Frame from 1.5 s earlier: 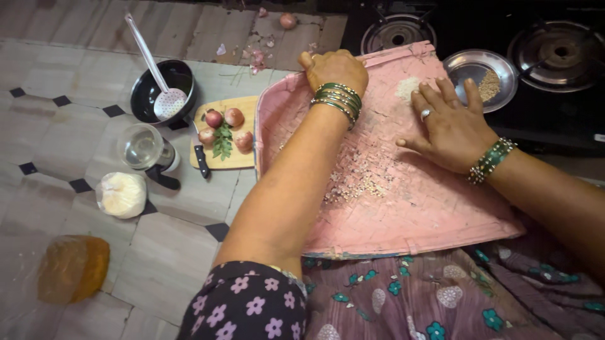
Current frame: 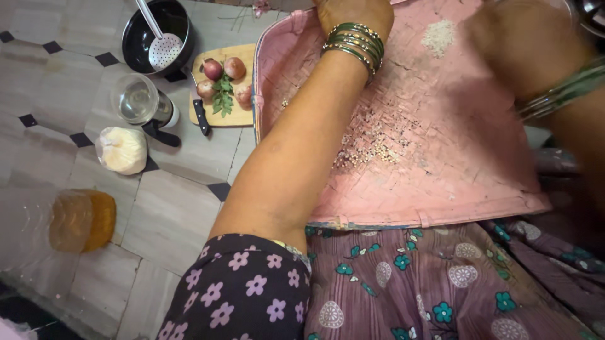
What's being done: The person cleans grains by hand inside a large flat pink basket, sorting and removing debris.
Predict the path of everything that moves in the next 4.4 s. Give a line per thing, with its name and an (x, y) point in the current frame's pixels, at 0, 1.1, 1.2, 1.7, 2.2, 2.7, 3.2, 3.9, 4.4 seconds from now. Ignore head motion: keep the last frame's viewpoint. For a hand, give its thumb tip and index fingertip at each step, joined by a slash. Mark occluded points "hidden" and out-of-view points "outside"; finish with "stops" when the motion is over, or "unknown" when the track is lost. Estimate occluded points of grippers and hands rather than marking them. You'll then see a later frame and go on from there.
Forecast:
left hand: outside/(370, 4) outside outside outside/(359, 3) outside/(360, 3) outside/(360, 2) outside/(362, 4) outside/(359, 3) outside
right hand: (453, 44)/(465, 55) (518, 33)/(529, 34) (520, 27)/(533, 29) (512, 43)/(511, 44) (503, 43)/(512, 35) (526, 5)/outside (424, 112)/(431, 108) (449, 85)/(455, 99) (428, 116)/(427, 111)

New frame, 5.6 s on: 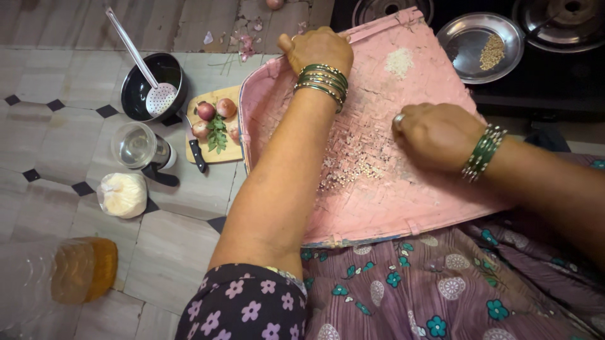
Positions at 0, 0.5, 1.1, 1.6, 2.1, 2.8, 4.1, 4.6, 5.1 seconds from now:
right hand: (403, 136)/(411, 142) (401, 129)/(406, 124) (394, 129)/(401, 127) (436, 76)/(433, 78) (462, 52)/(472, 51) (425, 92)/(424, 89) (406, 115)/(417, 122) (377, 132)/(379, 128) (377, 100)/(390, 109)

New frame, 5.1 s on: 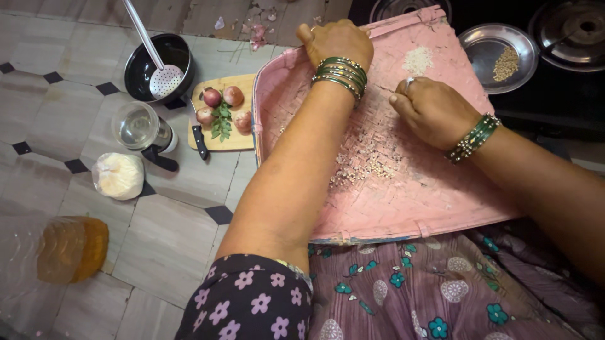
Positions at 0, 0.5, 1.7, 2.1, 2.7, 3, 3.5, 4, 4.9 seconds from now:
right hand: (391, 99)/(401, 108) (377, 126)/(387, 124) (478, 63)/(482, 66) (473, 40)/(483, 40) (383, 124)/(390, 122) (398, 97)/(401, 102) (400, 134)/(403, 130) (400, 128)/(406, 130) (391, 135)/(396, 134)

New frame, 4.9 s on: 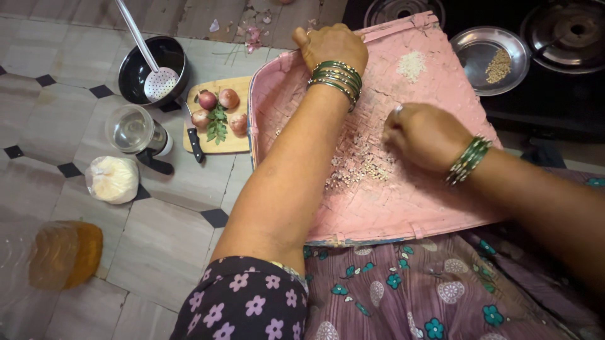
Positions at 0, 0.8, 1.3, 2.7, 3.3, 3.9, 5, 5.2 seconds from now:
right hand: (387, 136)/(392, 136) (438, 74)/(435, 73) (463, 60)/(472, 63) (403, 152)/(399, 148) (390, 156)/(390, 149) (411, 124)/(418, 124) (392, 135)/(395, 130) (388, 145)/(391, 142)

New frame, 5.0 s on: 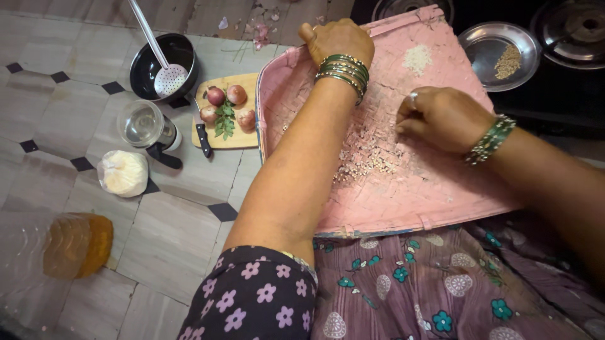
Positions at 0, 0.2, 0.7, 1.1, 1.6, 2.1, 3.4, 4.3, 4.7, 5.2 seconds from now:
right hand: (400, 131)/(403, 125) (396, 140)/(399, 138) (394, 139)/(398, 136) (403, 129)/(408, 126) (401, 129)/(404, 124) (394, 149)/(400, 146) (391, 137)/(392, 130) (445, 70)/(443, 92) (482, 54)/(490, 61) (480, 28)/(486, 21)

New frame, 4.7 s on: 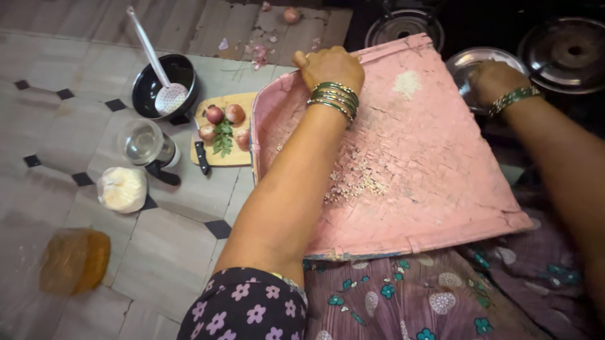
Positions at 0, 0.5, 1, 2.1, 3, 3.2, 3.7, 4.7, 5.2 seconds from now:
right hand: (471, 74)/(479, 80) (466, 52)/(471, 45) (389, 172)/(392, 168) (402, 154)/(403, 164) (383, 166)/(393, 166) (399, 146)/(403, 154) (400, 144)/(403, 159) (482, 72)/(476, 78) (493, 62)/(468, 70)

